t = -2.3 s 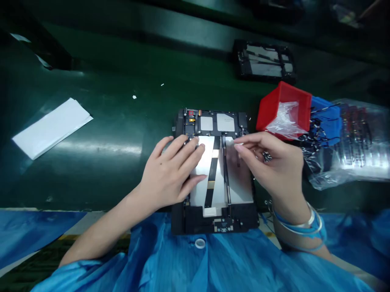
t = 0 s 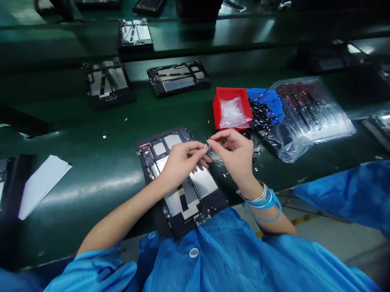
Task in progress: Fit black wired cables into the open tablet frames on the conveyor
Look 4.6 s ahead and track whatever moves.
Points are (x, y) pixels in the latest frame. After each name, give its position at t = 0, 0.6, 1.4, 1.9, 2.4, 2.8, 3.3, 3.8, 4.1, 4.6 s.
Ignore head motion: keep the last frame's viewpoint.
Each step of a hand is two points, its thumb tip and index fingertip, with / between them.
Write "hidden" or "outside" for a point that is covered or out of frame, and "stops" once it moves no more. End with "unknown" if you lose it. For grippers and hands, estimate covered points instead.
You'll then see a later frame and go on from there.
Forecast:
thin black cable: (207, 147) (204, 144) (200, 143) (197, 143) (155, 176) (154, 183) (157, 180) (157, 173) stops
left hand: (209, 148)/(211, 154) (202, 147)/(210, 149) (200, 146)/(205, 154) (201, 144)/(204, 152) (130, 185)/(135, 177) (152, 214)/(154, 196) (159, 207)/(159, 192) (160, 208)/(164, 193) stops
right hand: (208, 141)/(209, 142) (213, 136)/(205, 140) (201, 142)/(197, 146) (228, 121)/(222, 112) (154, 163)/(155, 163) (150, 175)/(152, 173) (155, 173)/(153, 168) (156, 171)/(155, 171) (161, 166)/(152, 164) (166, 169)/(158, 165)

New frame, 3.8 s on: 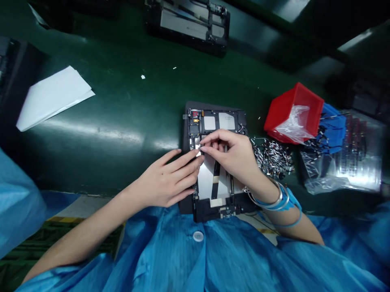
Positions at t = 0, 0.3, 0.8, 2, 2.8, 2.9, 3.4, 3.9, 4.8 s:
open tablet frame: (218, 163) (218, 163) (218, 163) (218, 163) (218, 163) (218, 163) (218, 163) (218, 163) (248, 172)
thin black cable: (202, 148) (203, 146) (203, 146) (201, 146) (202, 150) (202, 150) (202, 150) (202, 150) (240, 166)
left hand: (195, 188)/(198, 172) (195, 187)/(198, 173) (194, 187)/(200, 172) (204, 181)/(205, 157) (202, 180)/(204, 157) (201, 179)/(205, 156) (205, 177)/(203, 149) (203, 175)/(203, 148) (211, 201)/(193, 151)
right hand: (200, 146)/(199, 145) (213, 144)/(204, 136) (212, 149)/(202, 140) (203, 143)/(208, 153) (240, 129)/(240, 128) (255, 133)/(255, 128) (214, 142)/(203, 137) (214, 146)/(211, 136) (294, 154)/(287, 140)

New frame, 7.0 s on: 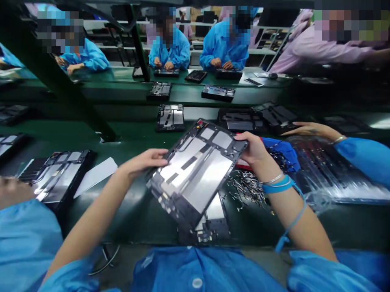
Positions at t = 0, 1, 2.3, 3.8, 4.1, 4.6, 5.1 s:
open tablet frame: (197, 172) (203, 198) stops
open tablet frame: (241, 121) (241, 121) (241, 121) (241, 121) (241, 121) (196, 120) (193, 122)
thin black cable: hidden hidden (235, 169) (227, 168) (225, 167) (245, 160) (245, 160)
left hand: (172, 162)/(174, 156) (185, 199)/(176, 181) (238, 173)/(239, 180) (224, 171)/(229, 173) (226, 167)/(227, 172) (183, 125)/(175, 115) (184, 133)/(174, 117)
right hand: (231, 133)/(228, 140) (235, 199)/(227, 190) (239, 167)/(236, 166) (245, 159)/(240, 159) (239, 156)/(234, 148) (248, 157)/(243, 154) (248, 158)/(240, 155)

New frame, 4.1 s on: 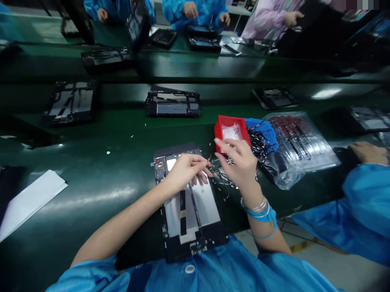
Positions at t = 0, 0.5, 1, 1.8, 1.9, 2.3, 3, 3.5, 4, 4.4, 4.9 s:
open tablet frame: (173, 103) (169, 102) (166, 106) (165, 102) (167, 103) (180, 108) (199, 192) stops
thin black cable: (209, 163) (230, 151) (230, 152) (229, 153) (231, 152) (247, 146) (201, 183) (171, 189) (172, 190) stops
left hand: (210, 163)/(211, 169) (152, 110)/(138, 97) (156, 122)/(138, 101) (147, 98)/(143, 99) unknown
right hand: (223, 147)/(217, 139) (233, 147)/(227, 145) (233, 149)/(225, 147) (233, 149)/(224, 148) (234, 149)/(225, 148) (245, 146)/(242, 139) (199, 184)/(202, 175) (168, 191)/(170, 184) (169, 190)/(171, 184) (169, 189)/(170, 185) (166, 187)/(170, 186)

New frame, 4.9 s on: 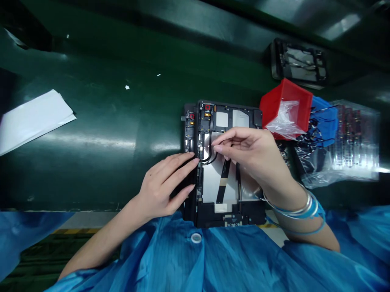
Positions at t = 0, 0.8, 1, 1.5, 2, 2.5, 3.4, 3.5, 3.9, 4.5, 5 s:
open tablet frame: (231, 164) (231, 164) (231, 164) (231, 164) (231, 164) (231, 164) (244, 173) (245, 172) (198, 23) outside outside
thin black cable: (213, 156) (210, 157) (209, 156) (212, 152) (212, 144) (212, 142) (211, 145) (210, 140) hidden hidden hidden
thin black cable: hidden hidden hidden hidden hidden hidden hidden hidden hidden (257, 169) (288, 160)
left hand: (191, 184)/(200, 163) (190, 181)/(198, 169) (191, 180)/(199, 169) (207, 189)/(208, 165) (206, 187)/(212, 166) (210, 189)/(213, 166) (201, 210)/(196, 171) (199, 211)/(192, 169) (151, 44)/(147, 29) (170, 38)/outside (282, 165)/(276, 154)
right hand: (209, 148)/(214, 147) (213, 144)/(212, 147) (213, 142)/(215, 146) (213, 141)/(216, 141) (213, 140)/(215, 143) (213, 139)/(213, 141) (258, 170)/(250, 155) (259, 169)/(250, 152) (290, 166)/(280, 164) (258, 170)/(255, 168) (301, 156)/(293, 161)

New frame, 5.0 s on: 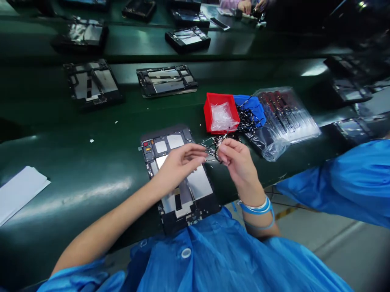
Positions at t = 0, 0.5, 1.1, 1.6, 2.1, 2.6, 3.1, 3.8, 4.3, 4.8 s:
open tablet frame: (167, 80) (167, 80) (167, 80) (167, 80) (167, 80) (135, 80) (150, 82) (188, 184) (186, 178) (186, 178)
thin black cable: (216, 152) (199, 154) (196, 142) (197, 146) (198, 142) (200, 137) (219, 129) (192, 170) (156, 181) (157, 181)
left hand: (206, 157)/(206, 151) (204, 155)/(203, 157) (196, 149)/(197, 148) (191, 156)/(201, 149) (199, 148)/(200, 127) (121, 74)/(116, 69) (135, 82)/(134, 83) (197, 284)/(201, 241) (148, 232)/(152, 214) (156, 210)/(158, 194)
right hand: (219, 146)/(222, 150) (203, 150)/(205, 151) (221, 132)/(212, 132) (201, 145)/(196, 149) (193, 148)/(191, 147) (200, 138)/(200, 135) (220, 128)/(220, 125) (195, 163)/(203, 158) (155, 182)/(155, 175) (155, 176)/(159, 177)

